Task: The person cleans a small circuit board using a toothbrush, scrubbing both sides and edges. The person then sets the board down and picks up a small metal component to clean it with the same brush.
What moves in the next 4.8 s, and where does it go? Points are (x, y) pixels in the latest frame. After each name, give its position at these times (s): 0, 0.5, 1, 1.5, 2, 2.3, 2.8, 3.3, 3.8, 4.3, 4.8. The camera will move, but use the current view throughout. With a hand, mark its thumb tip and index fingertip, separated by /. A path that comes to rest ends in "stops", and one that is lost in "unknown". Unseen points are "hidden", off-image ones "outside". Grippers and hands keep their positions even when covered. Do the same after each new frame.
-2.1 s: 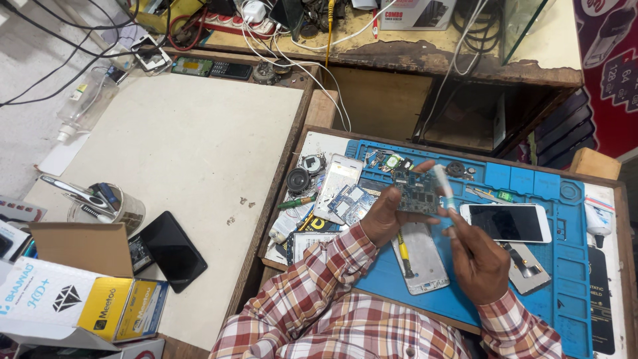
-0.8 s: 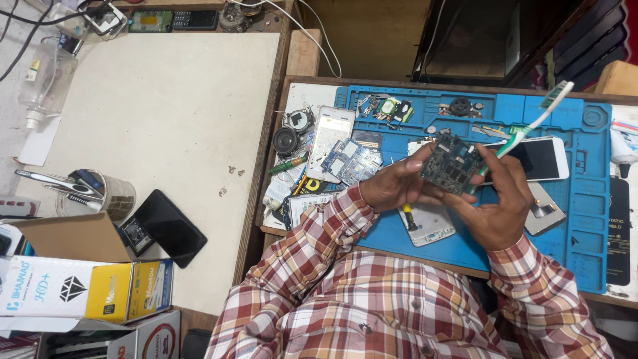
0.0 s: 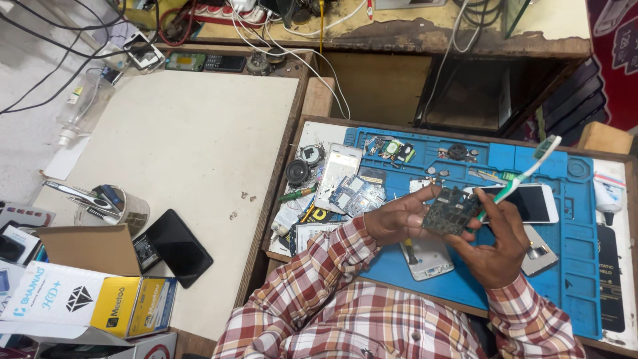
small dark circuit board: (452, 212) (448, 209) (446, 211) (443, 213) (442, 212) (440, 213) (438, 213) (437, 217) (434, 218) (433, 218) (438, 213)
green and white toothbrush: (512, 184) (512, 182) (513, 182) (507, 186) (506, 185) (502, 185) (500, 186) (500, 187) (494, 190) (490, 188) (498, 188)
left hand: (420, 220)/(463, 190) (416, 205)/(464, 188) (417, 210)/(463, 191) (415, 203)/(464, 197) (417, 205)/(462, 195) (415, 200)/(459, 198) (412, 196)/(457, 199) (414, 200)/(447, 205) (410, 198)/(455, 199) (410, 193)/(457, 199) (416, 193)/(460, 197)
right hand: (444, 234)/(479, 190) (443, 234)/(477, 189) (443, 234)/(477, 190) (441, 237)/(473, 193) (441, 236)/(472, 193) (440, 237)/(469, 194) (439, 237)/(469, 193) (439, 240)/(468, 195) (437, 240)/(465, 197) (437, 240)/(462, 197) (437, 238)/(466, 194)

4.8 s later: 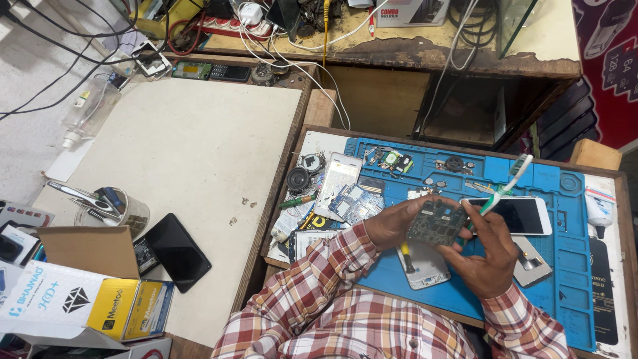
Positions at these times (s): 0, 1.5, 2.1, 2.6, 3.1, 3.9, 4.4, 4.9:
small dark circuit board: (437, 222) (451, 216) (451, 217) (449, 219) (444, 221) (443, 220) (442, 221) (420, 198)
green and white toothbrush: (494, 199) (507, 195) (508, 195) (507, 195) (498, 194) (499, 194) (499, 194) (495, 198)
left hand: (416, 202)/(458, 207) (420, 216)/(458, 205) (417, 215)/(456, 202) (420, 220)/(457, 200) (418, 214)/(459, 205) (420, 212)/(462, 205) (420, 213)/(460, 204) (391, 202)/(438, 182)
right hand: (435, 247)/(464, 204) (445, 242)/(477, 199) (445, 243)/(478, 199) (444, 242)/(475, 200) (440, 245)/(470, 201) (440, 245)/(469, 201) (439, 246)/(468, 201) (456, 228)/(464, 207)

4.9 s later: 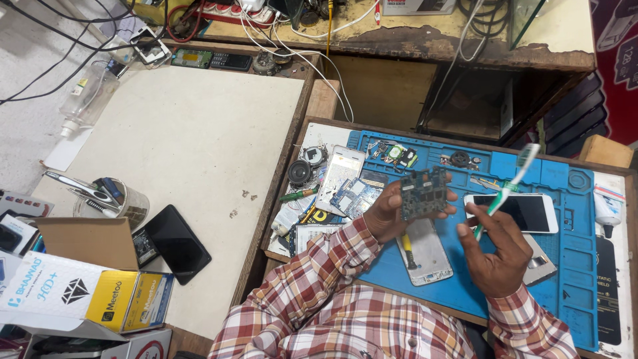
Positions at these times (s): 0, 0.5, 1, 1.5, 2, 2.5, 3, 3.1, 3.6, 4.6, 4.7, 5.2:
small dark circuit board: (424, 194) (409, 178) (415, 181) (406, 163) (415, 176) (420, 180) (426, 188) (417, 178) (424, 188) (411, 174) stops
green and white toothbrush: (501, 195) (451, 209) (434, 220) (434, 208) (435, 206) (438, 206) (442, 208) (438, 206) (444, 208) (446, 198) stops
left hand: (395, 199)/(442, 179) (380, 183)/(428, 165) (398, 193)/(423, 158) (394, 172)/(392, 135) (402, 185)/(409, 149) (414, 197)/(411, 155) (417, 200)/(418, 157) (410, 192)/(411, 152) (416, 196)/(420, 156) (380, 164)/(420, 148) (379, 163)/(416, 147) (378, 163)/(415, 145)
right hand: (460, 226)/(469, 205) (455, 232)/(459, 203) (443, 240)/(441, 219) (444, 234)/(442, 211) (444, 234)/(443, 211) (445, 234)/(445, 210) (445, 233)/(446, 208) (445, 233)/(445, 209) (447, 230)/(448, 206) (447, 225)/(451, 201) stops

